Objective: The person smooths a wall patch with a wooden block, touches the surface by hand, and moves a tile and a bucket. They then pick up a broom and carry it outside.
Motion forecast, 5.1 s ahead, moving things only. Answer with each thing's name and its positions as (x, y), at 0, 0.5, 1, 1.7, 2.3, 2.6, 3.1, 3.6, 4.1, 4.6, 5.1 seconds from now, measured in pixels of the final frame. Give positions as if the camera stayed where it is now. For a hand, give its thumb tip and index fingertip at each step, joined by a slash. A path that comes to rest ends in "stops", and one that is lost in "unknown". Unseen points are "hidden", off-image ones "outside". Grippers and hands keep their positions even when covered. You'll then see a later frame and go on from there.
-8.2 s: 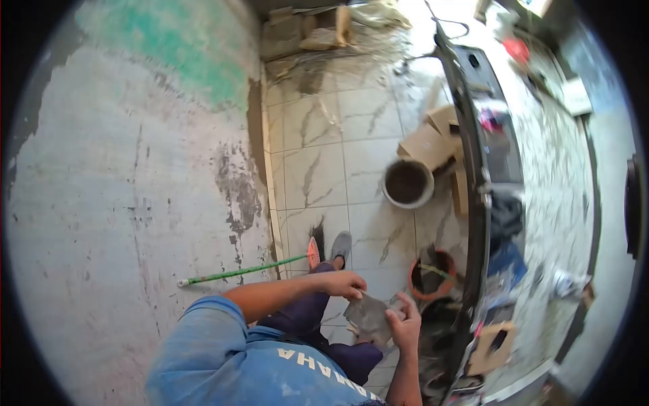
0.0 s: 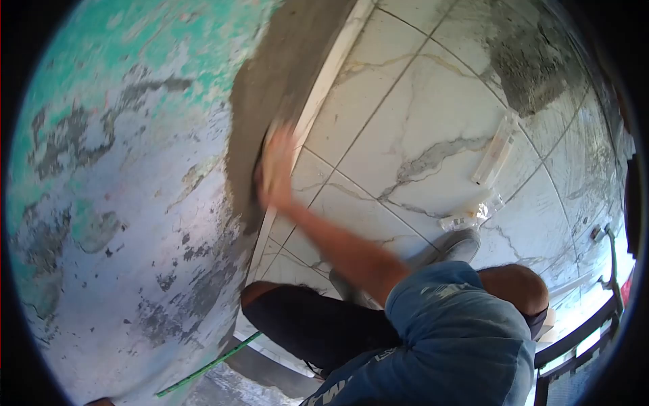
flat cement-stained smoothing piece: (270, 157) (249, 202) (258, 288) (270, 278) (250, 285) (241, 265) (262, 145) (277, 173) (260, 236) (262, 202) (326, 44)
right hand: (259, 163)/(273, 129) (243, 205)/(253, 173) (263, 288)/(256, 275) (282, 275)/(275, 280) unknown

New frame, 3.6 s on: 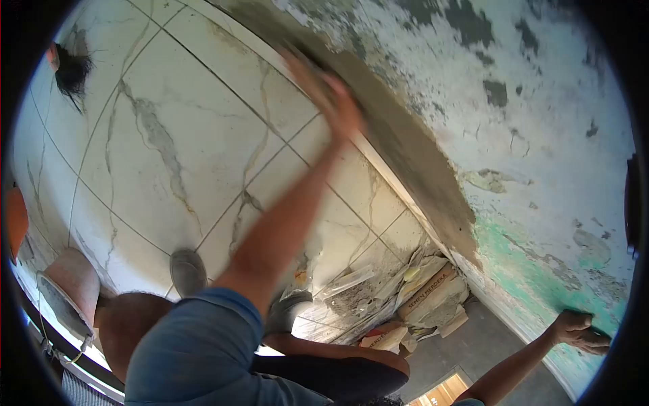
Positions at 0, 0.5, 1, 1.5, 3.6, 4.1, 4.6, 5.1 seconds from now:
flat cement-stained smoothing piece: (314, 79) (222, 17) (298, 56) (416, 197) (440, 225) (384, 153) (427, 194) (419, 205)
left hand: (337, 82)/(310, 65) (248, 14)/(248, 6) (316, 67)/(310, 39) (414, 200)/(429, 197) (435, 227)/(446, 240) (371, 161)/(390, 168) (417, 205)/(434, 202) (412, 209)/(430, 216)

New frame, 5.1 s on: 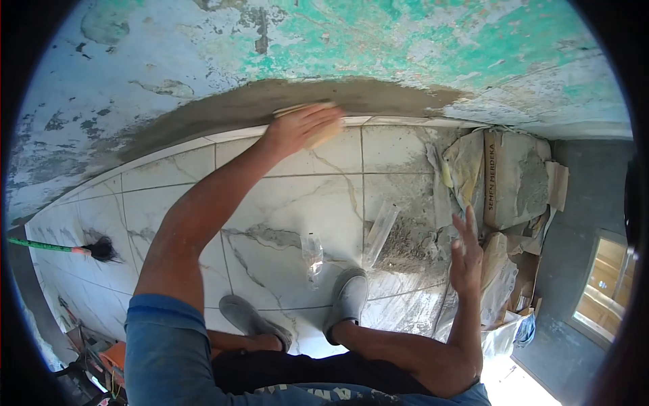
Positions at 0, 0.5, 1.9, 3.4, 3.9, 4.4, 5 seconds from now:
flat cement-stained smoothing piece: (309, 120) (212, 276) (217, 277) stops
left hand: (310, 128)/(332, 114) (211, 279)/(213, 270) stops
right hand: (457, 240)/(470, 213) (336, 120)/(346, 118) (321, 133)/(322, 127) (270, 100)/(257, 81) (267, 89)/(266, 81) (245, 92)/(254, 93) (245, 90)/(252, 92)

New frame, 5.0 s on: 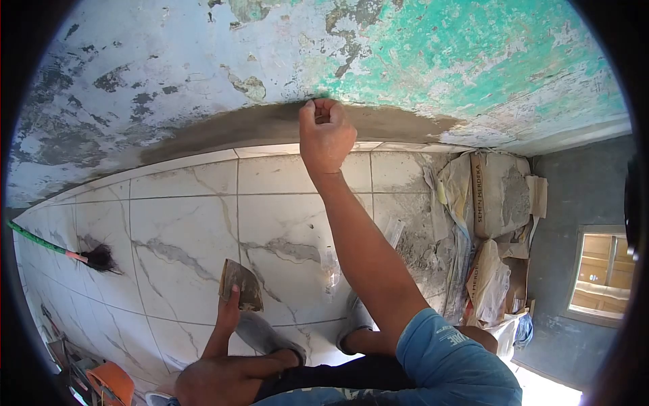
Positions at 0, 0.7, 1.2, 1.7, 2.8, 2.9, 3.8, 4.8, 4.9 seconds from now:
flat cement-stained smoothing piece: (241, 286) (240, 285) (237, 285) (167, 277) hidden hidden hidden hidden hidden
left hand: (235, 286)/(237, 280) (234, 285)/(237, 279) (233, 286)/(239, 281) (159, 274)/(168, 265) unknown
right hand: (311, 104)/(316, 107) (314, 107)/(318, 112) (322, 113)/(330, 106) (332, 212)/(341, 202) unknown

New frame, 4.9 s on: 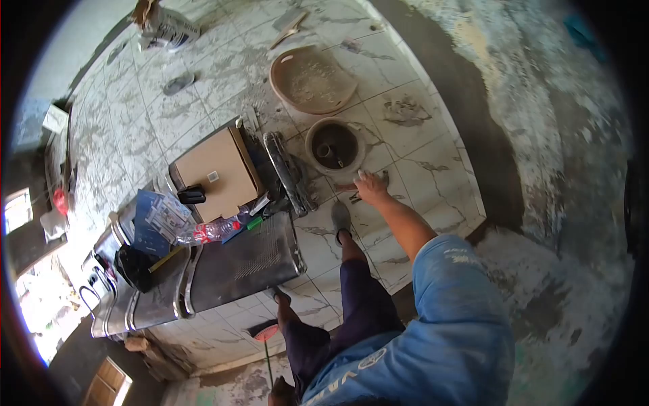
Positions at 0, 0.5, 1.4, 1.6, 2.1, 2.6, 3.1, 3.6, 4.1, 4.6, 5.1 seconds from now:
flat cement-stained smoothing piece: (282, 390) (308, 395) outside outside outside outside (126, 371) (87, 341) (58, 307) (44, 272) (37, 238)
whitish bucket with wire handle: (335, 147) (339, 145) (335, 271) (295, 290) (193, 329) (160, 338) (145, 352) (128, 343) (104, 328) (85, 314) (69, 282)
left hand: (285, 382)/(279, 377) (316, 393)/(306, 384) outside outside outside (180, 405)/(182, 404) (128, 374)/(127, 371) (87, 343)/(87, 340) (58, 308)/(58, 306) (45, 273)/(44, 268) (36, 239)/(37, 238)
right hand: (360, 194)/(359, 180) (356, 166)/(356, 161) (342, 333)/(353, 319) (297, 344)/(306, 331) (197, 372)/(198, 365) (157, 369)/(157, 365) (138, 374)/(141, 371) (115, 353)/(120, 351) (89, 332)/(94, 333) (71, 308)/(76, 310) (59, 291)/(63, 293)

